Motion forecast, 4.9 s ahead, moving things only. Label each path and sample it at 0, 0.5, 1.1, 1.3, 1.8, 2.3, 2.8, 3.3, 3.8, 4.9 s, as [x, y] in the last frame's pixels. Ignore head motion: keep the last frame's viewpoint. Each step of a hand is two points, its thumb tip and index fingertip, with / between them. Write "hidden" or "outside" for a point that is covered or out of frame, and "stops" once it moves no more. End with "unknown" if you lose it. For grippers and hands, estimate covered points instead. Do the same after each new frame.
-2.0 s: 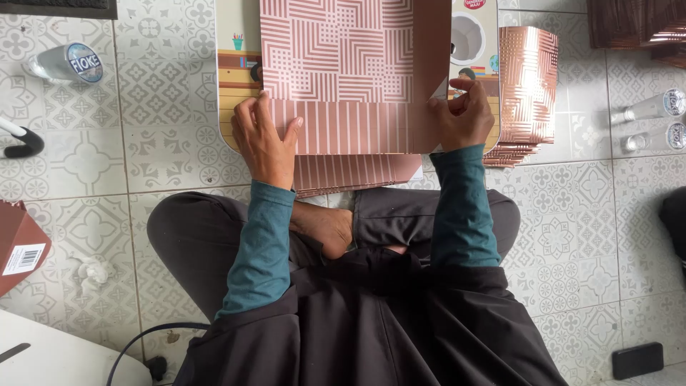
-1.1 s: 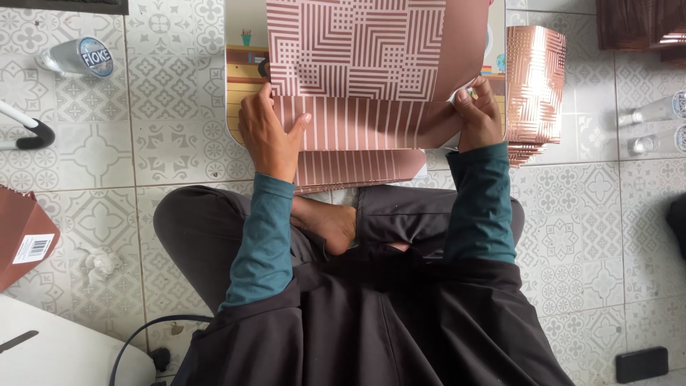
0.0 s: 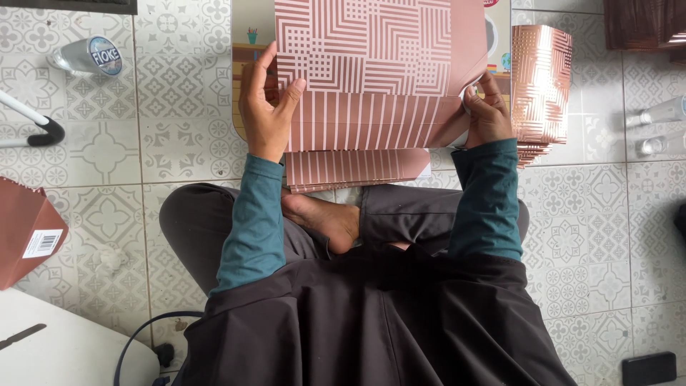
rose-gold patterned paper bag: [373, 54] [373, 54] [391, 22] outside [381, 46] [366, 45] [367, 47] stops
left hand: [300, 78]/[273, 47] [294, 75]/[281, 85] [299, 27]/[297, 19] outside [296, 84]/[266, 63] [353, 93]/[343, 54] [360, 101]/[344, 59] [357, 101]/[346, 59] [356, 102]/[346, 59] [336, 86]/[355, 64]
right hand: [465, 89]/[471, 64] [465, 92]/[472, 65] [499, 20]/[496, 12] outside [452, 73]/[463, 77] [442, 82]/[465, 56] [443, 88]/[449, 77] [363, 121]/[363, 108] [376, 127]/[377, 107] [371, 125]/[368, 121]

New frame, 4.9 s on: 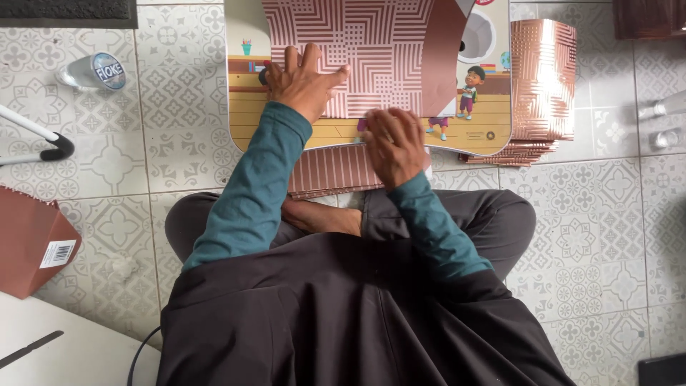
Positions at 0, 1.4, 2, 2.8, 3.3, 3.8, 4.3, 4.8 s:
rose-gold patterned paper bag: [362, 54] [363, 55] [367, 50] [368, 59] [358, 89] [355, 118] stops
left hand: [331, 92]/[349, 69] [341, 116]/[347, 69] [339, 121]/[348, 80] [359, 136]/[360, 111] [372, 126]/[365, 106] [378, 119]/[364, 83] [378, 121]/[367, 83] [378, 119]/[362, 82]
right hand: [366, 129]/[363, 126] [387, 126]/[386, 115] [374, 148]/[398, 95] [394, 130]/[394, 117] [382, 154]/[379, 143] [380, 196]/[367, 189] [380, 181]/[378, 166] [335, 63]/[336, 30]

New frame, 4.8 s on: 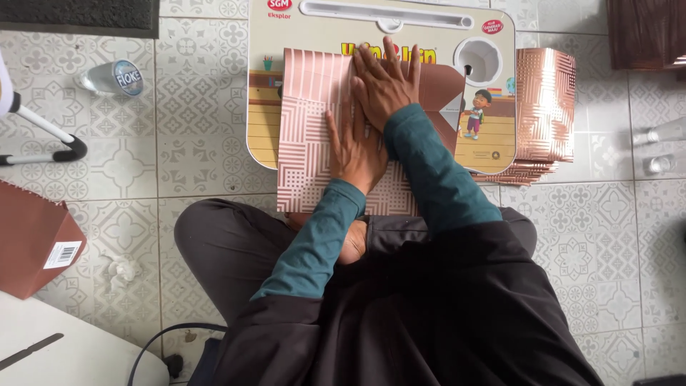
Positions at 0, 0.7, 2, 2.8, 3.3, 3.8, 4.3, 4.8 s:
rose-gold patterned paper bag: [364, 133] [364, 135] [366, 134] [364, 133] [362, 128] [397, 118] [363, 106] [364, 95]
left hand: [391, 134]/[377, 99] [391, 138]/[381, 100] [392, 141]/[379, 113] [392, 137]/[382, 101] [369, 120]/[362, 88] [340, 155]/[331, 134] [318, 137]/[320, 121] [326, 110]/[305, 87]
right hand: [353, 80]/[354, 50] [439, 76]/[436, 61] [294, 62]/[296, 55] [431, 81]/[428, 64] [393, 52]/[387, 47] [477, 112]/[490, 80] [403, 135]/[429, 119] [401, 107]/[435, 79]

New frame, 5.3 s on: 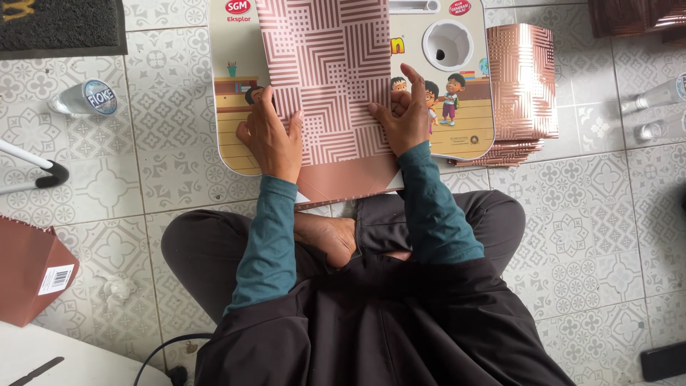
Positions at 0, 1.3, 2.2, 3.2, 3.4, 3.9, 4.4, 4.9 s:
rose-gold patterned paper bag: [332, 91] [335, 108] stops
left hand: [298, 113]/[270, 90] [318, 121]/[304, 84] [320, 120]/[309, 83] [379, 123]/[379, 85] [380, 124]/[377, 87] [369, 109]/[373, 83] [370, 108]/[374, 82] [378, 123]/[369, 83]
right hand: [372, 106]/[402, 67] [353, 78]/[352, 51] [375, 38]/[383, 34] [383, 42]/[386, 14] [374, 49]/[354, 34] [383, 82]/[364, 69] [407, 118]/[365, 111] [389, 157]/[374, 153]

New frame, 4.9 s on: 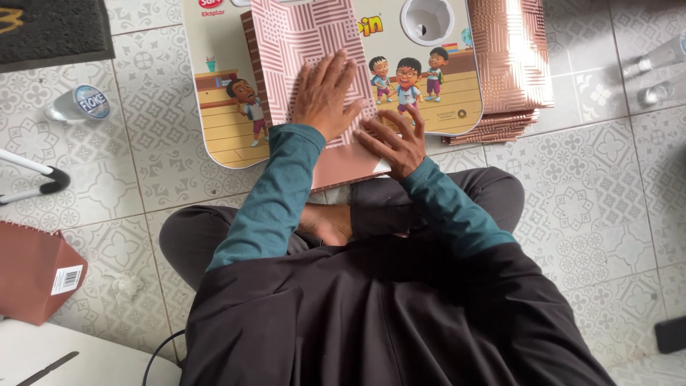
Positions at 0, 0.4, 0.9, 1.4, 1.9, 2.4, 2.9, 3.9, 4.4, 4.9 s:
left hand: [364, 101]/[352, 60] [365, 99]/[354, 60] [360, 101]/[354, 54] [294, 92]/[300, 78] [282, 103]/[277, 79] [280, 111]/[275, 89] [272, 112]/[277, 94] [295, 99]/[287, 66] stops
right hand: [375, 133]/[358, 129] [371, 157]/[360, 147] [345, 89]/[333, 64] [301, 75]/[288, 42] [291, 88]/[276, 46] [278, 59]/[272, 24] [285, 87]/[276, 56] [308, 155]/[292, 133] [295, 166]/[297, 169] [301, 174]/[299, 178]

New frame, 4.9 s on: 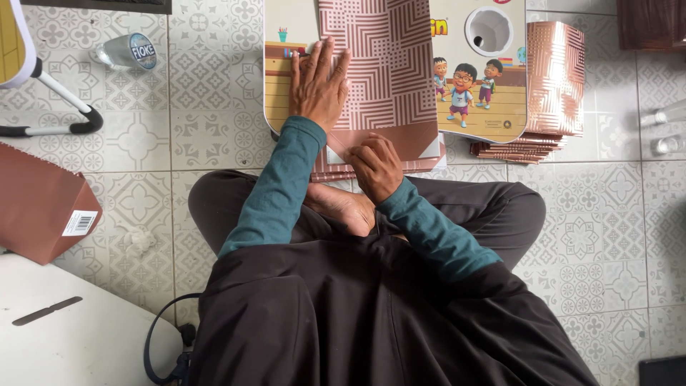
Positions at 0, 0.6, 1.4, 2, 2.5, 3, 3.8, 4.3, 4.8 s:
rose-gold patterned paper bag: [378, 71] [375, 75] [377, 77] [375, 75] [378, 83] [406, 228] [459, 203] [436, 175] [425, 156]
left hand: [345, 81]/[350, 50] [334, 77]/[339, 58] [341, 81]/[338, 58] [349, 82]/[336, 54] [340, 65]/[335, 48] [435, 353]/[405, 255] [437, 267]/[417, 282] [410, 221]/[409, 220] [403, 246]/[408, 170]
right hand: [352, 152]/[349, 155] [350, 55]/[341, 22] [346, 151]/[344, 128] [358, 149]/[360, 163] [420, 107]/[412, 108] [480, 252]/[483, 240] [460, 267]/[439, 244] [451, 236]/[427, 193] [413, 231]/[439, 170]

